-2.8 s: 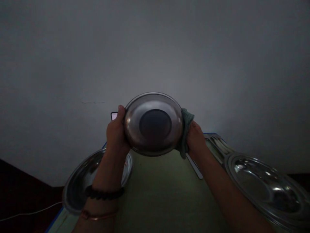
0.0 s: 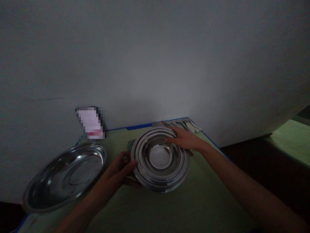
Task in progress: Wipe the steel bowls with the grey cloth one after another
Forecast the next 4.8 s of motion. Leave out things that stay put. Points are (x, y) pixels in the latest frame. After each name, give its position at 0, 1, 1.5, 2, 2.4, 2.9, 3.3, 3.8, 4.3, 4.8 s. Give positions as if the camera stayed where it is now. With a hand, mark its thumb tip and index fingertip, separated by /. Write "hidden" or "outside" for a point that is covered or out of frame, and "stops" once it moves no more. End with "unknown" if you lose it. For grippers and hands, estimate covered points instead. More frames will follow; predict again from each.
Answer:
stack of nested steel bowls: (160, 157) (209, 149) stops
grey cloth: (131, 146) (131, 146) (126, 157) (123, 158) (122, 159) (127, 152) (124, 151) (123, 152) (136, 135) (151, 114)
deep steel bowl: (67, 176) (67, 176) (65, 177) (75, 170) (74, 171) (99, 146) (79, 154) (75, 164) (108, 145) (142, 156)
left hand: (141, 159)/(140, 157) (160, 149)/(158, 148) (93, 175)/(96, 174) (83, 180)/(82, 178) (81, 177)/(74, 175) (89, 157)/(95, 152) (72, 168)/(77, 166) (63, 180)/(71, 177) (80, 166)/(91, 164) (112, 150)/(117, 158)
right hand: (167, 139)/(162, 132) (180, 141)/(179, 134) (130, 156)/(134, 150) (131, 157)/(135, 153) (132, 158)/(135, 154) (135, 159)/(133, 147) (135, 159)/(133, 147) (135, 158)/(133, 144) (143, 134)/(145, 132) (150, 110)/(154, 103)

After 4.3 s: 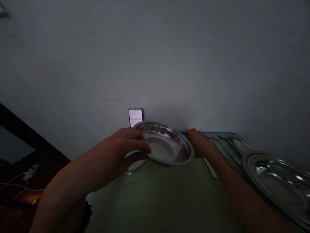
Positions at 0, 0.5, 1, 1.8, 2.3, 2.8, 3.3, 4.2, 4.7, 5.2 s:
grey cloth: (183, 140) (206, 122) (193, 136) (178, 145) (175, 130) (183, 127) (194, 126) (194, 120) (189, 124) (206, 117)
deep steel bowl: (162, 143) (200, 159) (189, 173) (178, 166) (193, 162) (191, 151) (186, 138) (185, 134) (180, 105) (190, 122)
left hand: (148, 157)/(153, 158) (166, 150)/(169, 159) (157, 147)/(164, 153) (165, 138)/(166, 137) (174, 129)/(173, 128) (172, 120)/(172, 121) (171, 116)/(170, 113) (178, 121)/(184, 112) (166, 110)/(155, 100) (176, 116)/(174, 105)
right hand: (185, 140)/(185, 138) (203, 116)/(206, 109) (191, 134)/(191, 129) (179, 146)/(174, 132) (175, 131)/(174, 120) (182, 121)/(184, 112) (187, 118)/(190, 122) (194, 118)/(192, 115) (190, 116)/(186, 116) (200, 114)/(201, 107)

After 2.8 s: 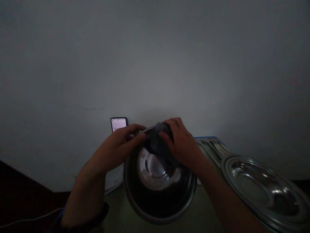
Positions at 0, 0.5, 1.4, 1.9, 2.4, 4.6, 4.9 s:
grey cloth: (161, 140) (173, 138) (172, 132) (169, 135) (183, 129) (175, 131) (182, 129)
deep steel bowl: (159, 175) (152, 163) (157, 153) (156, 120) (159, 141) (162, 119) (161, 145)
left hand: (148, 135)/(150, 135) (143, 133)/(145, 129) (153, 137)/(161, 126) (143, 124)/(132, 113) (150, 132)/(150, 119) (149, 126)/(146, 115) (146, 125)/(152, 118)
right hand: (160, 135)/(163, 124) (166, 131)/(170, 134) (172, 130)/(171, 127) (170, 127)/(167, 126) (178, 126)/(178, 119) (173, 127)/(174, 124) (177, 126)/(176, 122)

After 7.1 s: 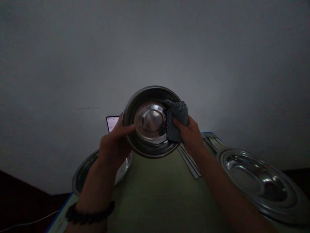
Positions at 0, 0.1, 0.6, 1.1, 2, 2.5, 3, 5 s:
grey cloth: (176, 120) (176, 120) (171, 123) (170, 126) (179, 114) (167, 125) (167, 126) (161, 132)
deep steel bowl: (153, 122) (151, 127) (148, 142) (152, 118) (155, 129) (143, 116) (137, 117) (166, 133)
left hand: (138, 125)/(139, 112) (134, 126)/(136, 118) (136, 120)/(144, 117) (141, 121)/(143, 116) (132, 115)/(142, 116) (125, 117)/(131, 113) (117, 118)/(127, 112) (143, 121)/(151, 116)
right hand: (173, 120)/(174, 115) (173, 120)/(173, 115) (168, 123)/(168, 120) (167, 125)/(169, 122) (177, 115)/(175, 115) (166, 122)/(162, 121) (170, 122)/(164, 121) (152, 137)/(152, 123)

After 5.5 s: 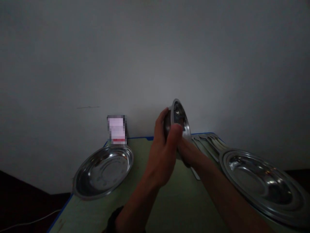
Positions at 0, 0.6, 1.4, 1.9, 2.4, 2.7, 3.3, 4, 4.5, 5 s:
grey cloth: (157, 136) (142, 144) (160, 132) (154, 155) (141, 150) (155, 127) (174, 124) (165, 124) (154, 138) (175, 121)
deep steel bowl: (178, 126) (173, 129) (167, 133) (153, 129) (140, 121) (132, 117) (148, 119) (140, 122) (145, 123) (154, 132)

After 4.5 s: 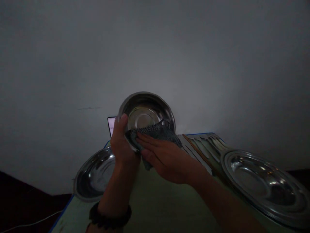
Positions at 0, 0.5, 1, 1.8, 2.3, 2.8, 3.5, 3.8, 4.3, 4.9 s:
grey cloth: (155, 139) (176, 121) (171, 124) (164, 126) (161, 130) (179, 118) (170, 134) (159, 136) (165, 133) (167, 127)
deep steel bowl: (146, 124) (155, 133) (155, 141) (150, 138) (150, 129) (159, 127) (156, 159) (154, 171) (142, 118) (156, 156)
left hand: (126, 113)/(129, 113) (141, 115)/(147, 114) (140, 118)/(146, 122) (133, 118)/(139, 122) (137, 116)/(138, 110) (144, 118)/(141, 107) (150, 136)/(157, 127) (151, 139)/(158, 131) (130, 124)/(120, 107) (152, 140)/(157, 128)
right hand: (143, 153)/(135, 139) (166, 135)/(163, 119) (167, 127)/(178, 109) (180, 136)/(165, 122) (165, 128)/(169, 119) (183, 116)/(177, 115) (167, 133)/(169, 132) (162, 137)/(160, 134) (167, 124)/(159, 133) (174, 129)/(169, 127)

